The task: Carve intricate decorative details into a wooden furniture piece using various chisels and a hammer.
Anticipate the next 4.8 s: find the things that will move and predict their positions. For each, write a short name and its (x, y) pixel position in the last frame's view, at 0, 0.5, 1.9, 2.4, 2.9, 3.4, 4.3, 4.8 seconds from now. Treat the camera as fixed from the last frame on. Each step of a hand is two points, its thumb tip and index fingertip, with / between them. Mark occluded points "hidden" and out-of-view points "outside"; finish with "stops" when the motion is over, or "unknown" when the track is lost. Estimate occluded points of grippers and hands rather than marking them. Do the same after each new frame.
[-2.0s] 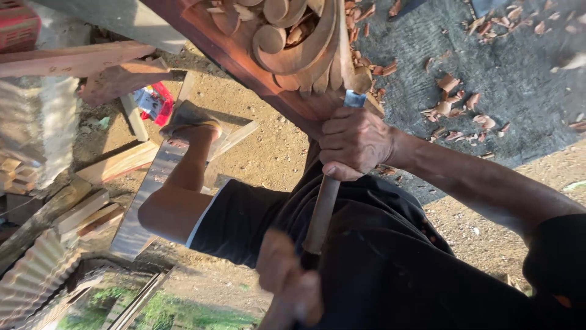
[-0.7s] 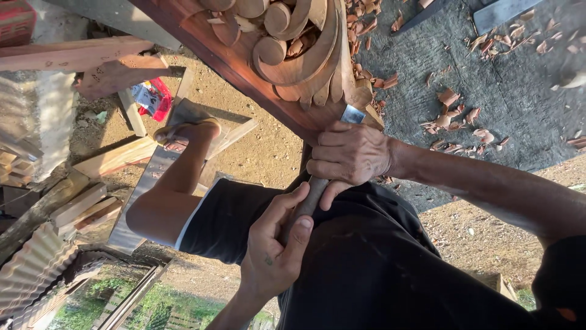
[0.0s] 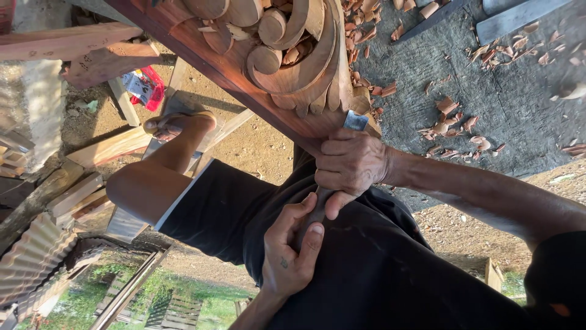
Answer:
wide chisel with brown wooden handle: (328, 183) (332, 179) (333, 187) (340, 191) (340, 189) (340, 188) (344, 181) (345, 169)
left hand: (318, 225)/(316, 201) (332, 244)/(312, 245) (323, 233)/(322, 205) (334, 239)/(333, 211) (334, 237)/(332, 207) (335, 237)/(332, 206) (335, 216)/(331, 198) (349, 229)/(325, 221)
right hand: (325, 219)/(335, 177) (324, 183)/(345, 162) (335, 222)/(337, 181) (350, 230)/(333, 181) (347, 228)/(338, 180) (349, 232)/(340, 180) (326, 180)/(348, 172) (334, 154)/(352, 155)

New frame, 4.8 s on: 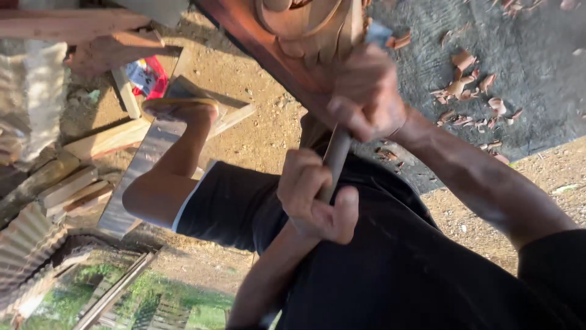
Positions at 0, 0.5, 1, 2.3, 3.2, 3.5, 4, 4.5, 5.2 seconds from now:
wide chisel with brown wooden handle: (345, 126) (335, 149) (331, 149) (344, 136) (323, 146) (332, 145) (342, 147) (352, 136) (316, 142)
left hand: (345, 188)/(320, 179) (319, 198)/(317, 164) (313, 196)/(316, 161) (327, 184)/(331, 155) (305, 188)/(310, 158) (321, 190)/(322, 158) (334, 194)/(333, 172) (362, 193)/(334, 198) (295, 184)/(300, 155)
right hand: (334, 112)/(354, 116) (327, 184)/(342, 149) (333, 191)/(319, 141) (326, 138)/(350, 133) (323, 178)/(315, 136) (327, 174)/(333, 141) (325, 151)/(347, 141) (343, 119)/(349, 120) (315, 175)/(307, 135)

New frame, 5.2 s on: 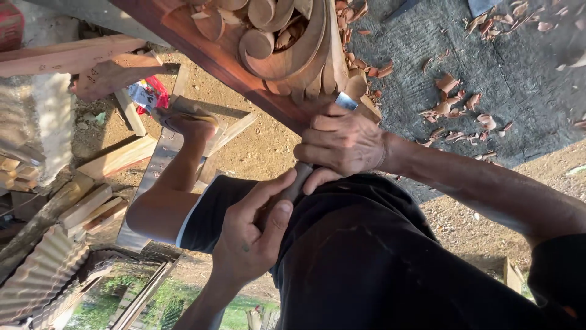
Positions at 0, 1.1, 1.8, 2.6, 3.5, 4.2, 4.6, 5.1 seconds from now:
wide chisel with brown wooden handle: (308, 163) (318, 168) (332, 158) (329, 165) (319, 178) (340, 136) (324, 181) (340, 181)
left hand: (288, 207)/(293, 177) (305, 209)/(306, 190) (321, 236)/(298, 241) (313, 209)/(316, 187) (302, 221)/(305, 196) (326, 191)/(326, 171) (314, 230)/(311, 200) (339, 232)/(330, 196)
right hand: (310, 194)/(299, 155) (303, 198)/(327, 162) (322, 139)/(337, 135) (317, 160)/(335, 156) (309, 184)/(326, 165) (321, 158)/(340, 148) (318, 195)/(331, 167) (327, 185)/(345, 169)

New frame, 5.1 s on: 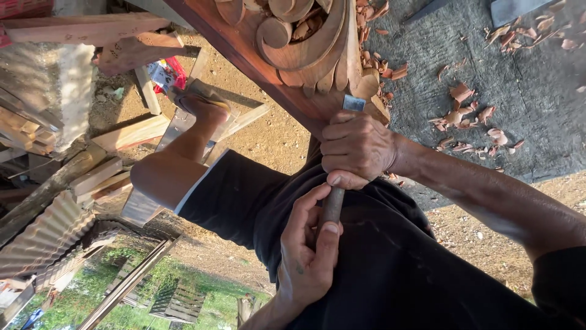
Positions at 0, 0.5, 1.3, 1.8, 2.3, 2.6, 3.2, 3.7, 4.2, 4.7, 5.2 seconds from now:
wide chisel with brown wooden handle: (339, 174) (344, 172) (345, 161) (330, 178) (337, 164) (342, 155) (339, 161) (341, 165) (349, 137) (333, 168) (343, 154)
left hand: (333, 224)/(328, 189) (337, 220)/(336, 189) (333, 199)/(331, 176) (317, 216)/(321, 190) (325, 207)/(328, 184) (327, 201)/(329, 181) (330, 221)/(314, 206) (329, 207)/(328, 176) (328, 195)/(329, 168) (311, 216)/(315, 185) (327, 197)/(328, 176)
right hand: (325, 178)/(345, 163) (329, 166)/(347, 161) (331, 158)/(344, 156) (316, 176)/(340, 163) (322, 160)/(343, 155) (326, 153)/(343, 151) (331, 140)/(348, 140) (325, 153)/(345, 152) (333, 137)/(349, 139) (315, 167)/(335, 161) (327, 150)/(347, 150)

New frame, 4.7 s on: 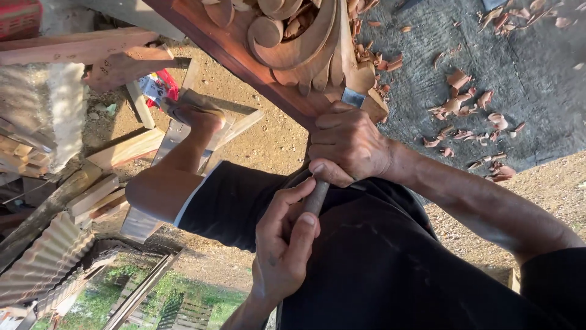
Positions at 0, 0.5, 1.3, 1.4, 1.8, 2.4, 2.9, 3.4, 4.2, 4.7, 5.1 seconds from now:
wide chisel with brown wooden handle: (328, 167) (337, 151) (327, 168) (316, 186) (372, 213) (319, 226) (318, 218) (405, 213) (285, 168) (277, 182) (256, 148)
left hand: (309, 217)/(312, 185) (325, 197)/(324, 175) (305, 206)/(310, 183) (283, 225)/(291, 199) (319, 149)/(326, 113) (344, 157)/(392, 111) (340, 151)/(375, 110) (342, 131)/(375, 103) outside outside outside
right hand: (310, 167)/(330, 159) (321, 149)/(341, 147) (314, 158)/(326, 152) (303, 198)/(326, 184) (359, 219)/(379, 207) (317, 225)/(319, 217) (322, 222)/(325, 214) (398, 215)/(409, 205) (280, 165)/(284, 164) (277, 177)/(271, 172) (246, 142)/(258, 153)

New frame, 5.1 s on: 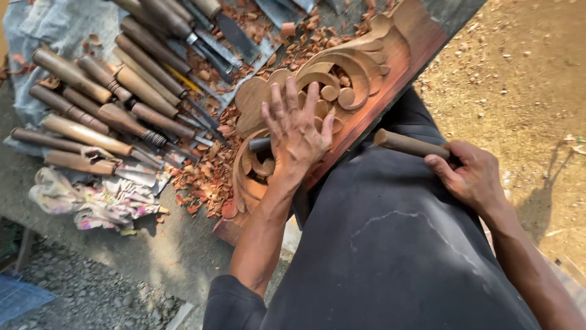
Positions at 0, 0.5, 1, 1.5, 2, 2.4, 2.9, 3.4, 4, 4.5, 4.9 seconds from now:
wide chisel with brown wooden handle: (438, 152) (459, 123) (463, 124) (462, 112) (325, 164) (303, 131) (309, 123) (308, 122) (314, 112) (318, 110) (300, 128)
left hand: (331, 117)/(313, 84) (335, 120)/(322, 90) (331, 106)/(312, 82) (336, 117)/(321, 91) (308, 193)/(312, 162) (282, 150)/(290, 134) (285, 133)/(297, 121) (287, 137)/(296, 126) (293, 115)/(300, 109) (274, 118)/(288, 97) (271, 141)/(283, 124)
right hand: (428, 156)/(444, 154) (446, 121)/(456, 130) (449, 120)/(460, 130) (451, 112)/(464, 124) (322, 194)/(327, 163) (300, 150)/(303, 124) (297, 137)/(308, 113) (298, 133)/(312, 110) (299, 123)/(318, 111) (298, 134)/(325, 112) (297, 143)/(305, 128)

